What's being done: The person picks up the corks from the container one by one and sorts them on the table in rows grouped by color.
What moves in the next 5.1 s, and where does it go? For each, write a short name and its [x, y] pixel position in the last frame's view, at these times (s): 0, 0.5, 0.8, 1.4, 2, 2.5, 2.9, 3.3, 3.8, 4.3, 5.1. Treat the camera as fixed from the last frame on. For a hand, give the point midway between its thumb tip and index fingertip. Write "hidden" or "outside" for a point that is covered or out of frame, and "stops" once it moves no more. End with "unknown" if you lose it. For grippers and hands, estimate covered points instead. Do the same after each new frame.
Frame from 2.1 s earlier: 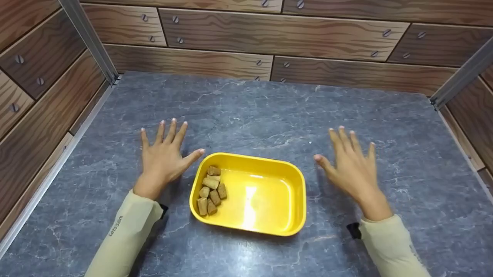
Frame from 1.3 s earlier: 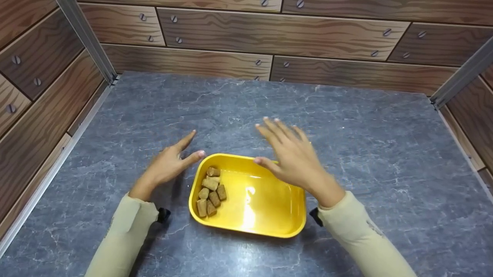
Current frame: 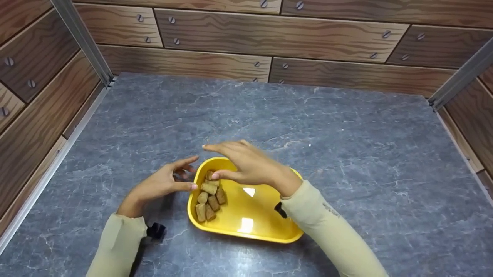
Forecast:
pale tan cork: [209, 188] [209, 188] [209, 188] [209, 188] [209, 188] [211, 189] [210, 189] [212, 179] [234, 156] [271, 144] [312, 139]
right hand: [216, 165] [214, 181] [214, 185] [218, 189] [219, 193] [219, 191] [219, 190] [220, 180] [241, 159] [280, 149] [318, 142]

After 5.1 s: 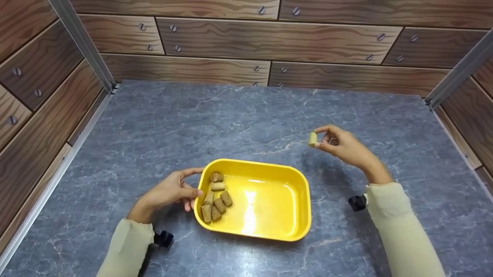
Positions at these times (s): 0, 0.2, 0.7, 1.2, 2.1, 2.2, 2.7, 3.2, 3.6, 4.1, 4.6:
pale tan cork: [313, 139] [314, 141] [315, 151] [314, 157] stops
right hand: [319, 143] [320, 145] [320, 154] [318, 159] [319, 148] [317, 147] [297, 146] [268, 150] [252, 154] [242, 163] [238, 179]

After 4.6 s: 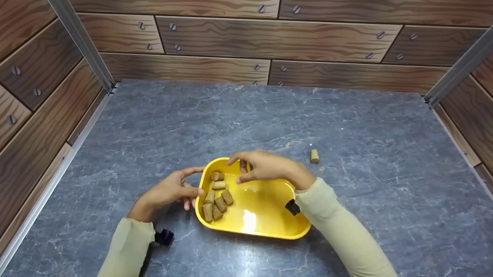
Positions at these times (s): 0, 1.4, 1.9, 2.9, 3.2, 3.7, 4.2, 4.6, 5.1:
brown cork: [227, 197] [227, 197] [227, 197] [239, 164] [260, 151] [299, 153] [313, 160] [317, 174] [320, 178]
right hand: [239, 177] [238, 199] [239, 200] [247, 170] [268, 157] [305, 160] [319, 167] [321, 179] [324, 183]

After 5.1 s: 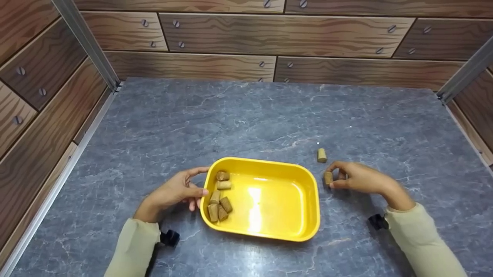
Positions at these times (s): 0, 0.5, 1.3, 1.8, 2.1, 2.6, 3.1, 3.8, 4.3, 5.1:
right hand: [332, 183] [329, 186] [335, 186] [327, 185] [326, 185] [331, 182] [326, 166] [294, 151] [256, 163] [234, 191]

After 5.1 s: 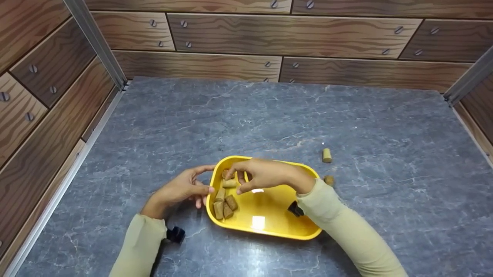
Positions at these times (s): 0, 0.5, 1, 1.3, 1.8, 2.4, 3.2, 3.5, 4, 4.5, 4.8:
brown cork: [231, 202] [231, 202] [231, 202] [231, 203] [233, 198] [253, 166] [321, 154] [334, 164] [346, 179] [351, 185] [349, 185]
right hand: [240, 189] [242, 197] [243, 202] [243, 204] [243, 201] [262, 173] [327, 161] [340, 169] [349, 183] [354, 189] [353, 189]

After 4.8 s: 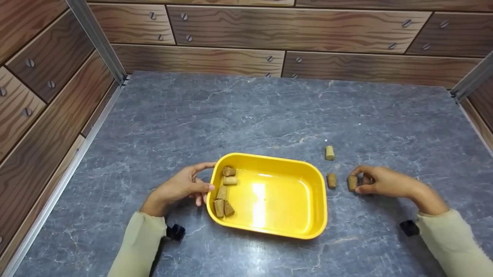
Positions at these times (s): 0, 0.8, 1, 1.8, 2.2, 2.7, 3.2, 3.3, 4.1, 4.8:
right hand: [356, 187] [369, 163] [362, 162] [292, 166] [257, 175] [237, 194] [233, 205] [233, 206] [230, 208] [230, 211]

